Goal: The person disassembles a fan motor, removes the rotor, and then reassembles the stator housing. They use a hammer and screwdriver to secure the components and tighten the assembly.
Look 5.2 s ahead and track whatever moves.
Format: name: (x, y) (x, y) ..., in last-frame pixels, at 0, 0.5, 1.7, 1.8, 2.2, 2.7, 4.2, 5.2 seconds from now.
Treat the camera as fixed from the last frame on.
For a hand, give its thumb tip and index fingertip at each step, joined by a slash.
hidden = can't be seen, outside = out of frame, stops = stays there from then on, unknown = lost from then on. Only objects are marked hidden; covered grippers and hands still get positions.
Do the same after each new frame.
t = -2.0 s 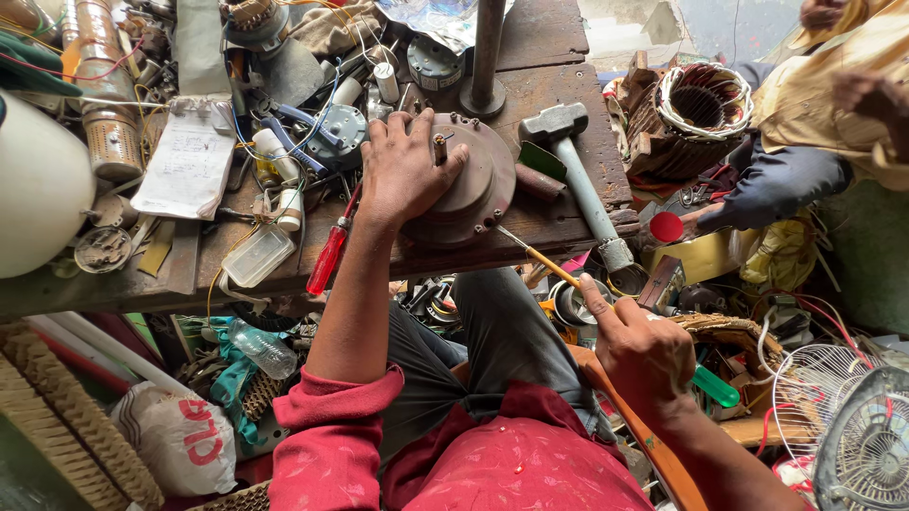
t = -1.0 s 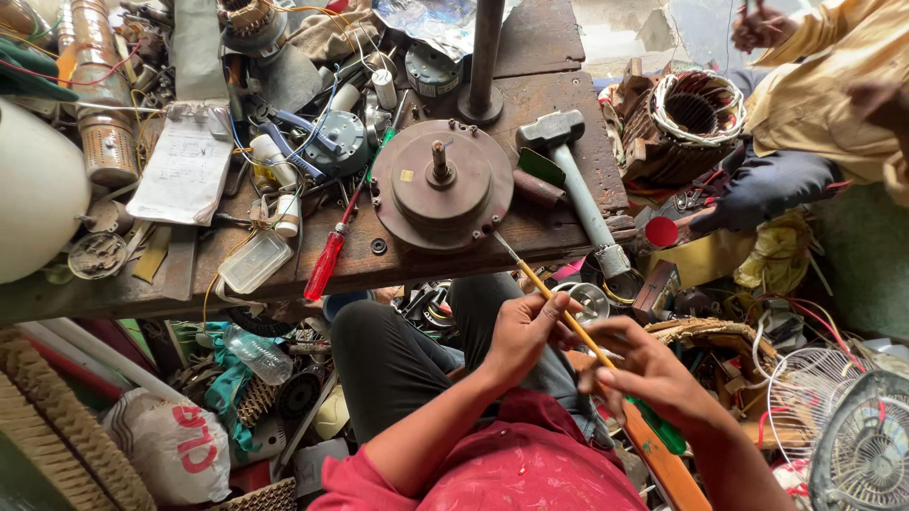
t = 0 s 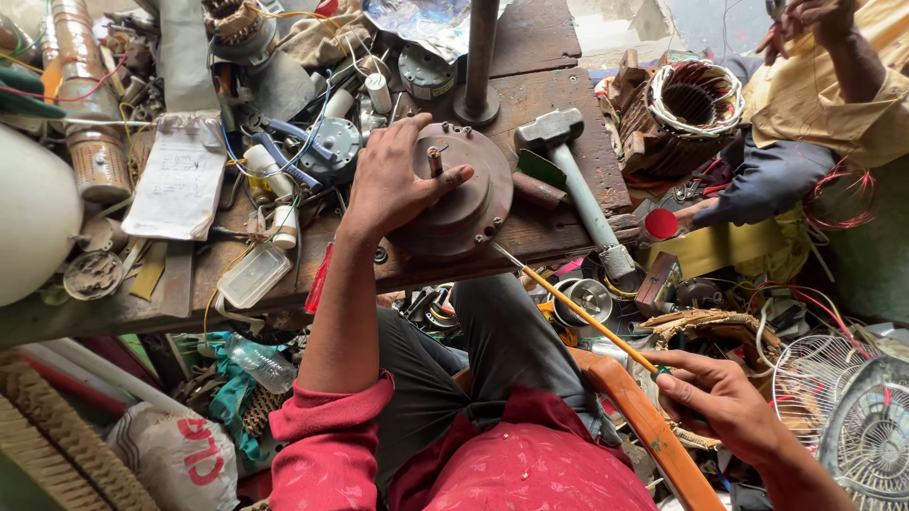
long yellow-shafted screwdriver with green handle: (602, 331) (603, 327) (601, 330) (606, 330) (604, 315) (595, 333) (595, 319) (597, 268)
left hand: (471, 177)/(424, 117) (473, 178)/(425, 118) (472, 179)/(428, 130) (470, 179)/(432, 130) (469, 181)/(439, 131) (463, 171)/(422, 124) (460, 181)/(361, 151) (474, 199)/(402, 99)
right hand: (667, 381)/(640, 358) (669, 380)/(643, 356) (655, 390)/(648, 356) (661, 386)/(646, 354) (657, 374)/(645, 347) (650, 388)/(640, 364) (654, 373)/(645, 343) (618, 316)/(627, 273)

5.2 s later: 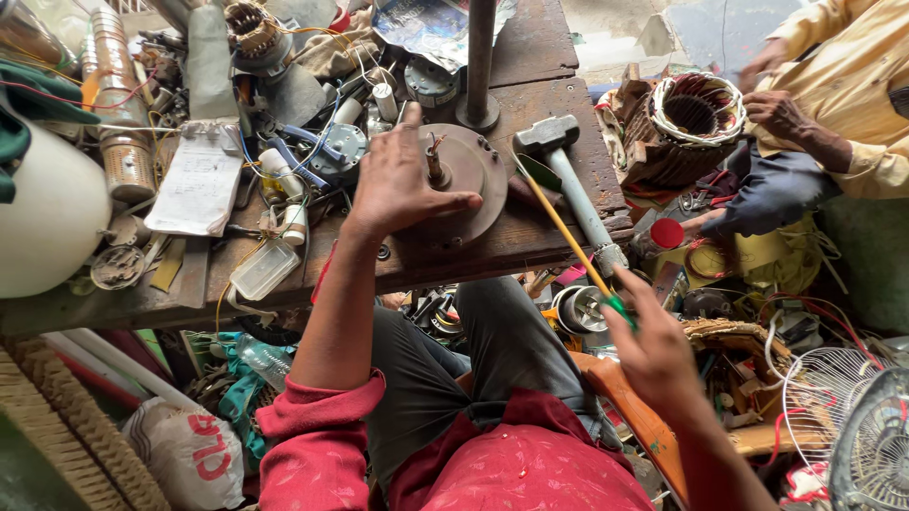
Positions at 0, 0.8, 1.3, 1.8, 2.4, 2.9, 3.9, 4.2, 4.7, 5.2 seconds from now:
round brown fan motor: (439, 187) (440, 191) (442, 190) (450, 183) (446, 196) (445, 197) (448, 198) (453, 197) (453, 201) (452, 207)
long yellow-shafted screwdriver with green handle: (581, 257) (489, 246) stops
hammer with grey metal handle: (575, 190) (575, 190) (575, 190) (575, 190) (575, 190) (575, 190) (574, 188) (575, 187) (614, 213) (586, 252)
left hand: (473, 201)/(406, 108) (453, 186)/(435, 134) (461, 173)/(427, 131) (456, 144)/(419, 119) (463, 175)/(413, 140) (463, 173)/(396, 130) (463, 187)/(409, 134) (464, 188)/(403, 117) (386, 166)/(382, 154) (369, 164)/(383, 166)
right hand: (611, 312)/(620, 270) (487, 196)/(497, 156) (498, 167)/(500, 157) (498, 141)/(495, 152) (504, 163)/(506, 165) (467, 270)/(502, 148) (554, 174)/(582, 154) (554, 182)/(583, 128) (592, 177)/(583, 184) (556, 218)/(546, 206)

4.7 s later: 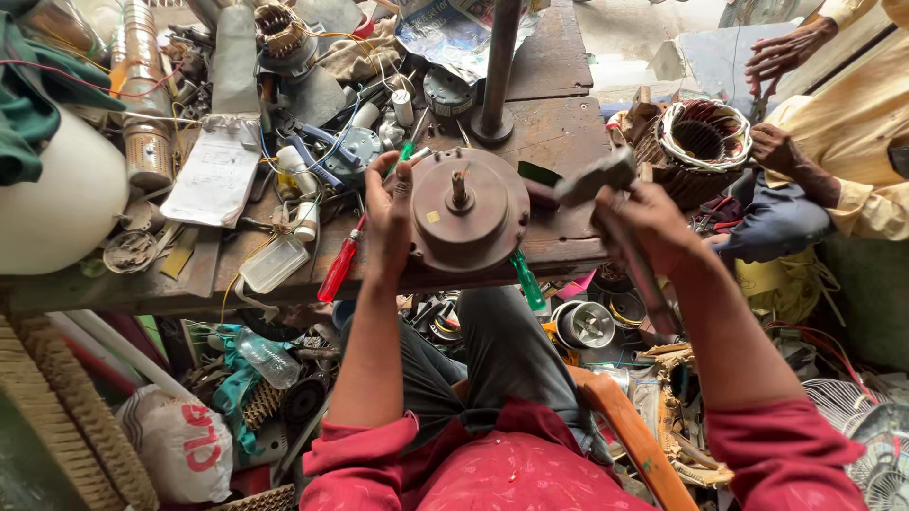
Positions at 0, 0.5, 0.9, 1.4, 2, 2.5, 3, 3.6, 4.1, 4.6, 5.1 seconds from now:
hammer with grey metal handle: (621, 230) (592, 266) (590, 283) (581, 290) (571, 294) (567, 288) (563, 287) (549, 299) (546, 306) (609, 246) (608, 237)
left hand: (401, 169)/(396, 157) (384, 165)/(397, 168) (371, 168)/(390, 172) (375, 170)/(387, 171) (379, 198)/(374, 176) (460, 282)/(385, 188) (458, 279)/(387, 195) (457, 268)/(391, 194) (457, 271)/(389, 200) (466, 265)/(392, 183) (464, 256)/(393, 173)
right hand: (601, 194)/(592, 200) (564, 231)/(554, 218) (561, 247)/(553, 225) (566, 254)/(566, 236) (572, 250)/(565, 240) (551, 254)/(553, 239) (554, 248)/(560, 232) (528, 259)/(536, 243) (525, 263)/(532, 246) (597, 214)/(621, 192) (585, 215)/(609, 180)

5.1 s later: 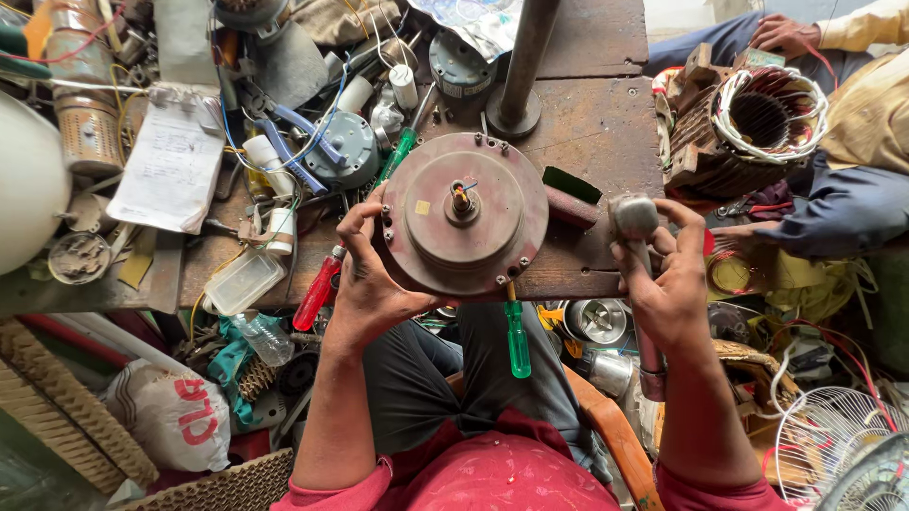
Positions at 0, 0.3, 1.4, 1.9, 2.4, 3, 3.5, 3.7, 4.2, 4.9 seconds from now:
round brown fan motor: (464, 213) (466, 211) (473, 192) (476, 196) (486, 168) (484, 172) (482, 217) stops
long yellow-shafted screwdriver with green handle: (510, 288) (510, 288) (510, 288) (526, 286) (552, 259) (556, 253) (564, 260) (558, 260) (555, 274) (557, 268)
hammer with grey metal handle: (642, 281) (644, 280) (643, 234) stops
short green-handled screwdriver: (406, 138) (406, 138) (406, 138) (406, 138) (406, 138) (406, 138) (406, 138) (406, 138) (405, 143) (546, 346)
left hand: (464, 300)/(379, 200) (463, 301)/(365, 197) (501, 198)/(461, 100) (500, 175)/(480, 113) (492, 127)/(448, 89) (493, 131)/(453, 93) (490, 213)/(437, 149) (393, 180)/(372, 175) (392, 180)/(395, 169) (456, 371)/(440, 322)
right hand: (616, 249)/(654, 209) (618, 249)/(650, 203) (618, 212)/(632, 161) (530, 330)/(533, 284) (573, 313)/(572, 286) (580, 306)/(580, 277) (593, 315)/(587, 291) (582, 318)/(583, 303) (548, 323)/(555, 320) (547, 385)/(553, 347)

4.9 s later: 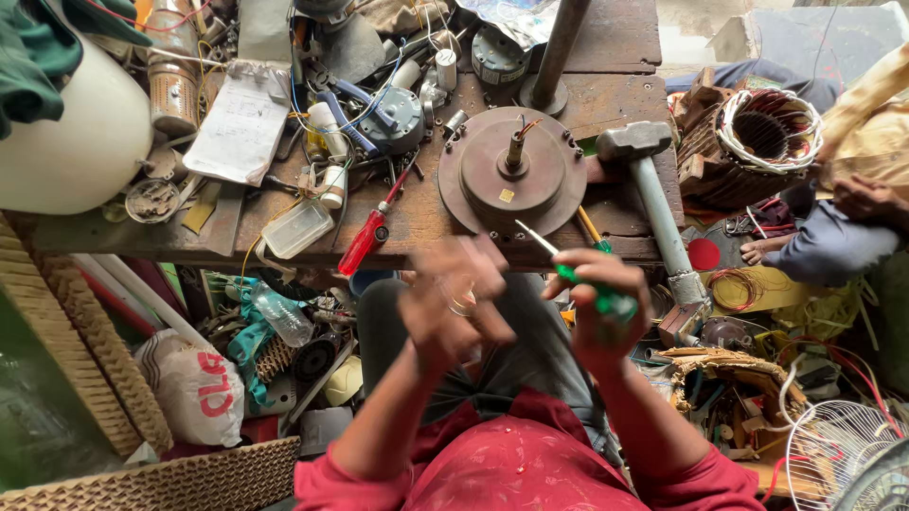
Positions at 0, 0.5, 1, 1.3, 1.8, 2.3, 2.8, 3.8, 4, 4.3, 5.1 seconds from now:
round brown fan motor: (511, 173) (514, 173) (516, 174) (515, 167) (515, 171) (481, 168) (466, 179) (456, 172) (454, 177) (455, 170) (450, 167)
hammer with grey metal handle: (655, 203) (655, 203) (655, 203) (655, 203) (655, 203) (652, 199) (653, 265) (594, 277) (644, 276) (597, 272) (602, 259)
short green-handled screwdriver: (574, 274) (576, 265) (569, 266) (579, 242) (602, 148) (595, 151) stops
left hand: (495, 287)/(479, 250) (536, 179)/(501, 96) (539, 162)/(491, 101) (533, 150)/(482, 123) (527, 161)/(479, 101) (479, 175)/(415, 160) (484, 198)/(372, 155) (475, 199)/(362, 161) (471, 199)/(357, 169) (471, 197)/(358, 169) (465, 186)/(358, 151)
right hand: (577, 298)/(582, 269) (586, 253)/(588, 255) (573, 243)/(563, 253) (577, 219)/(573, 230) (590, 169)/(592, 156) (647, 185)/(677, 128) (631, 228)/(688, 164) (576, 261)/(599, 197) (614, 264)/(677, 201) (567, 260)/(597, 192) (576, 257)/(608, 204)

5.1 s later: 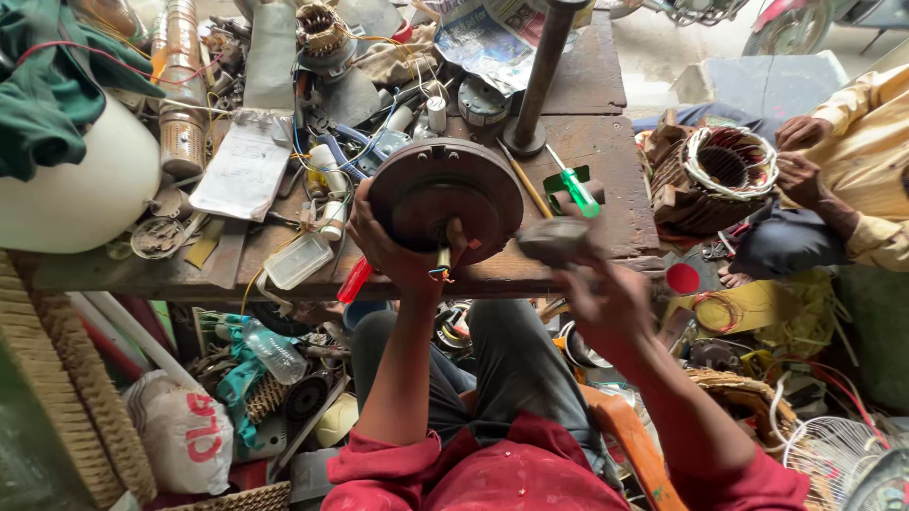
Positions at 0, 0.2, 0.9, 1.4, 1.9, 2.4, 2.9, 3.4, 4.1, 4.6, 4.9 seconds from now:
hammer with grey metal handle: (588, 278) (604, 276) (579, 285) (558, 291) (578, 288) (588, 283) (588, 283) (640, 275) (591, 302) (604, 290) (574, 297)
left hand: (461, 216)/(363, 188) (460, 212)/(366, 181) (462, 217)/(373, 185) (463, 212)/(372, 172) (452, 204)/(370, 165) (453, 208)/(375, 164) (458, 213)/(377, 171) (457, 213)/(375, 170) (457, 211)/(366, 167) (460, 203)/(376, 163) (469, 198)/(376, 160)
right hand: (565, 278)/(590, 229) (583, 278)/(616, 222) (569, 279)/(582, 231) (545, 275)/(550, 239) (561, 277)/(578, 219) (567, 285)/(583, 227) (565, 275)/(581, 221) (603, 283)/(630, 230) (570, 296)/(581, 249) (580, 290)/(604, 241) (557, 284)/(561, 236)

